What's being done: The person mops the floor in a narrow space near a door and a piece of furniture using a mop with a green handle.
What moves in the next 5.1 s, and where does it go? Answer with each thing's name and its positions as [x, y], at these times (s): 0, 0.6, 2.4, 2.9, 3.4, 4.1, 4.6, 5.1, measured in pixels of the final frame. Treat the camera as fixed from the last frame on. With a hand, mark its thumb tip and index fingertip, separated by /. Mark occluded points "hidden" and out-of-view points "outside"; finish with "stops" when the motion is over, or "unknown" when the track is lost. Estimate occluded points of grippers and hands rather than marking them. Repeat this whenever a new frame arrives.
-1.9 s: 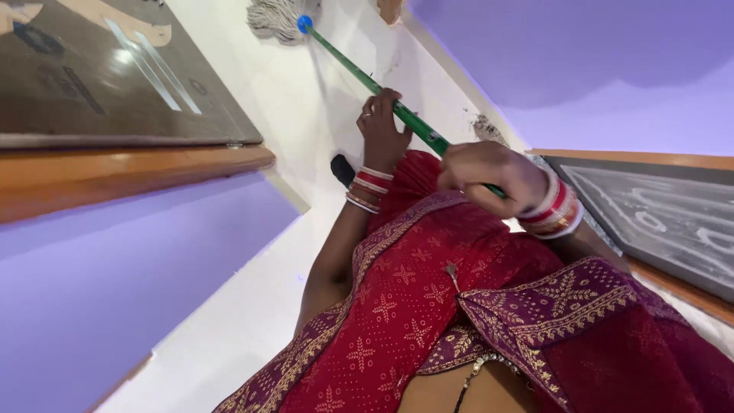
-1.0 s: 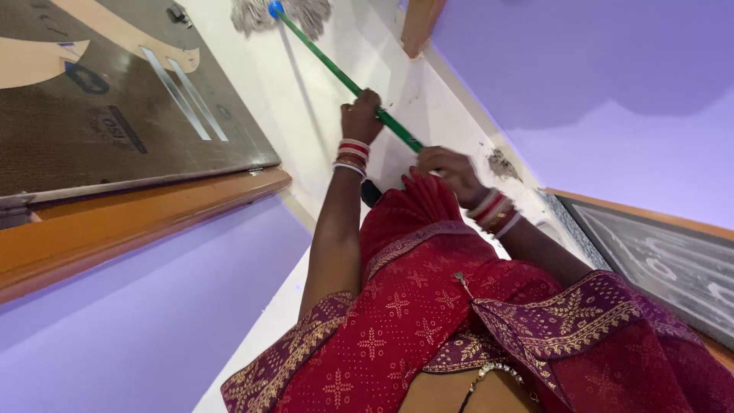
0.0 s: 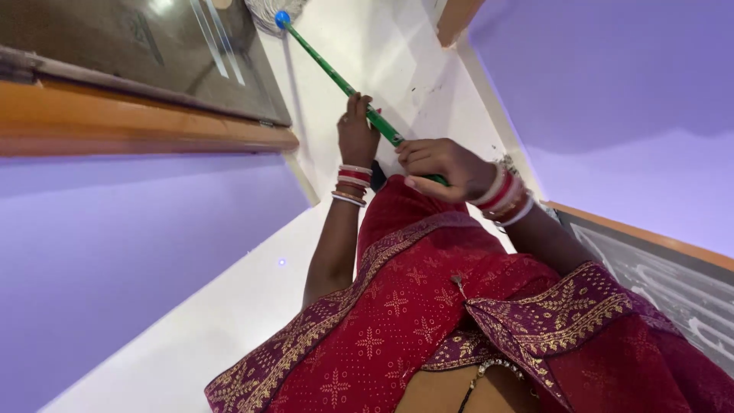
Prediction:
string mop with green handle: [328, 69] [365, 185] [509, 180] [559, 188] [419, 21] outside outside [349, 88]
left hand: [376, 115]/[368, 99] [428, 179]/[413, 189] [555, 238]/[587, 214] [680, 334]/outside [462, 73]/[470, 53] [340, 52]/[327, 45] [334, 67]/[326, 60] [398, 121]/[387, 124]
right hand: [412, 181]/[419, 185] [540, 327]/[546, 320] unknown

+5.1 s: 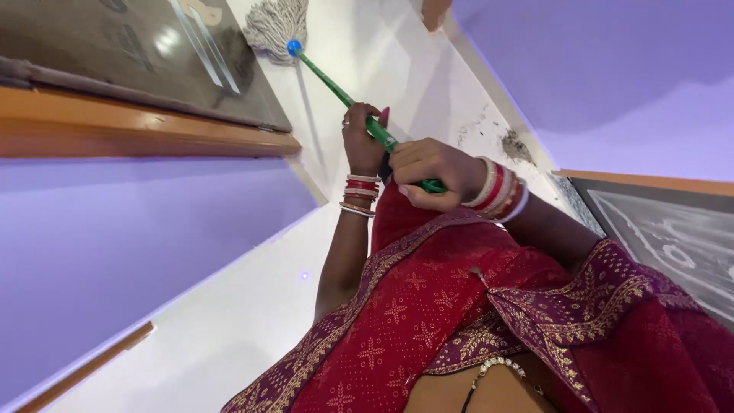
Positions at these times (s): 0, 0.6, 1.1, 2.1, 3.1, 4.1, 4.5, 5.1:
string mop with green handle: [330, 85] [449, 89] [427, 20] [389, 26] outside [331, 33] [375, 64] outside
left hand: [386, 112]/[375, 116] [498, 127]/[493, 108] [460, 73]/[463, 48] [411, 97]/[405, 96] [387, 33]/[381, 36] [393, 101]/[384, 106] [455, 111]/[443, 121] [400, 61]/[392, 61]
right hand: [411, 193]/[423, 190] [519, 221]/[544, 227] [487, 121]/[488, 133] [387, 161]/[406, 161] [382, 86]/[377, 78] [403, 169]/[402, 165] [472, 202]/[484, 192] [401, 137]/[405, 129]

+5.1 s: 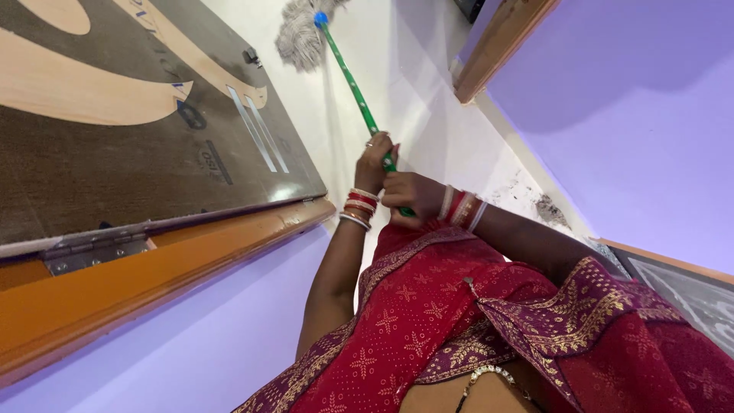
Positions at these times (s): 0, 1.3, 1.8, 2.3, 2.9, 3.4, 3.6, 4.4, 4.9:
string mop with green handle: [347, 76] [428, 108] [403, 31] [371, 75] [389, 180] [367, 156] [346, 123] [325, 149] [360, 225]
left hand: [397, 146]/[390, 146] [452, 165]/[441, 173] [416, 113]/[413, 112] [402, 149]/[402, 147] [451, 212]/[442, 222] [418, 179]/[408, 192] [389, 157]/[385, 164] [401, 208]/[379, 188] [449, 252]/[432, 248]
right hand: [396, 213]/[399, 207] [437, 242]/[439, 240] [412, 164]/[416, 160] [412, 215]/[415, 210] [475, 314]/[478, 307] [432, 268]/[435, 264] [401, 231]/[404, 227] [391, 262]/[393, 256] [461, 342]/[449, 341]

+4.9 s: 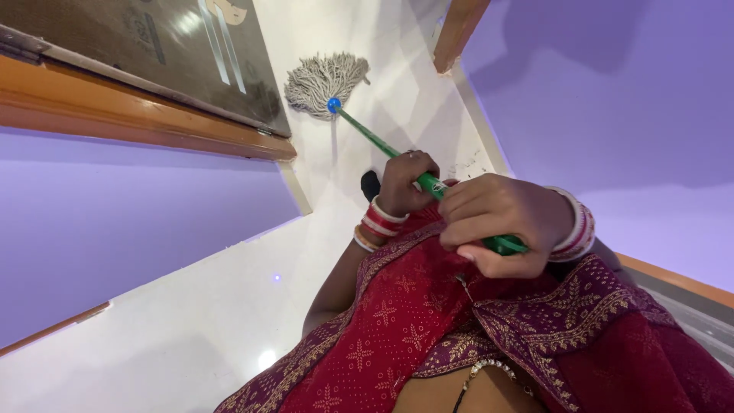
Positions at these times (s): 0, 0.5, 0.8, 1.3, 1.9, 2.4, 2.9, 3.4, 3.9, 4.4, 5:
string mop with green handle: [367, 133] [428, 109] [505, 75] [482, 94] [396, 95] [402, 13] outside outside outside outside outside
left hand: [451, 183]/[434, 177] [527, 157]/[500, 158] [596, 132]/[569, 134] [554, 153]/[530, 163] [474, 123]/[458, 138] [477, 70]/[457, 84] outside [373, 7]/outside outside outside outside
right hand: [472, 249]/[457, 249] [568, 216]/[550, 226] [662, 194]/[632, 201] [576, 257]/[578, 262] [500, 213]/[509, 218] [517, 135]/[522, 137] outside [395, 9]/[398, 7] outside outside outside

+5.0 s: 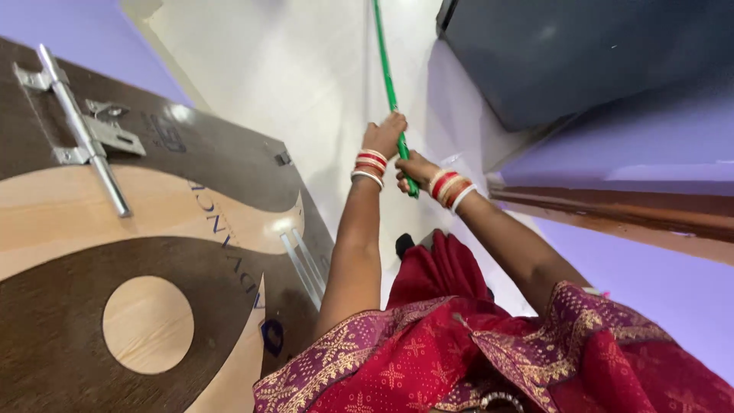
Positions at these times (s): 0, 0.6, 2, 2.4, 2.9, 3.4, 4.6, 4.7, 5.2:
string mop with green handle: [382, 48] [280, 129] [423, 114] [334, 151] [387, 198] [437, 198] [380, 182] [383, 194] [403, 143]
left hand: [395, 135]/[402, 129] [364, 209]/[356, 170] [431, 206]/[441, 186] [398, 225]/[407, 207] [469, 304]/[473, 260] [470, 326]/[492, 297] [389, 211]/[381, 182] [393, 209]/[379, 163] [409, 169]/[407, 165]
right hand: [395, 165]/[399, 160] [364, 209]/[372, 206] [437, 223]/[437, 222] [423, 241]/[429, 238] [478, 319]/[484, 317] [479, 359]/[480, 343] [385, 300]/[358, 273] [375, 314]/[360, 292] [366, 248]/[353, 249]

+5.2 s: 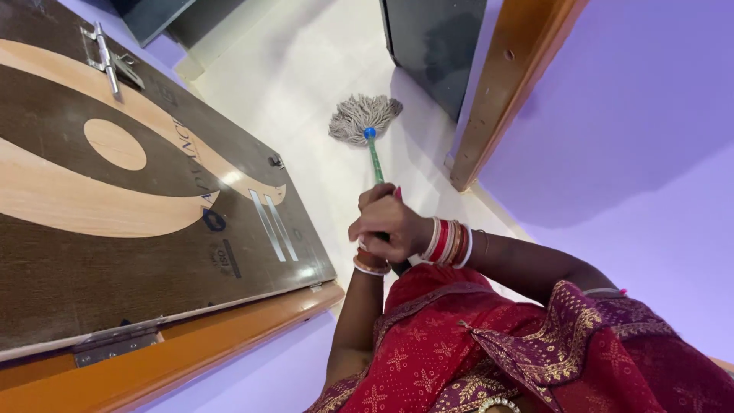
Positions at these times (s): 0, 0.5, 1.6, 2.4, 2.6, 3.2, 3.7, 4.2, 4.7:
string mop with green handle: [376, 163] [374, 83] [346, 131] [378, 212] [377, 190] [364, 125] [382, 114] [463, 150] [493, 209]
left hand: [398, 192]/[395, 190] [410, 89]/[407, 90] [389, 164]/[381, 158] [458, 211]/[452, 210] [450, 191]/[442, 198] [406, 161]/[402, 154] [438, 162]/[417, 136] [487, 204]/[484, 172] [532, 238]/[529, 222]
right hand: [367, 238]/[356, 240] [394, 87]/[381, 89] [379, 181]/[372, 181] [483, 273]/[472, 279] [479, 261]/[471, 268] [437, 190]/[436, 190] [462, 162]/[460, 166] [490, 216]/[487, 218] [579, 272]/[554, 268]

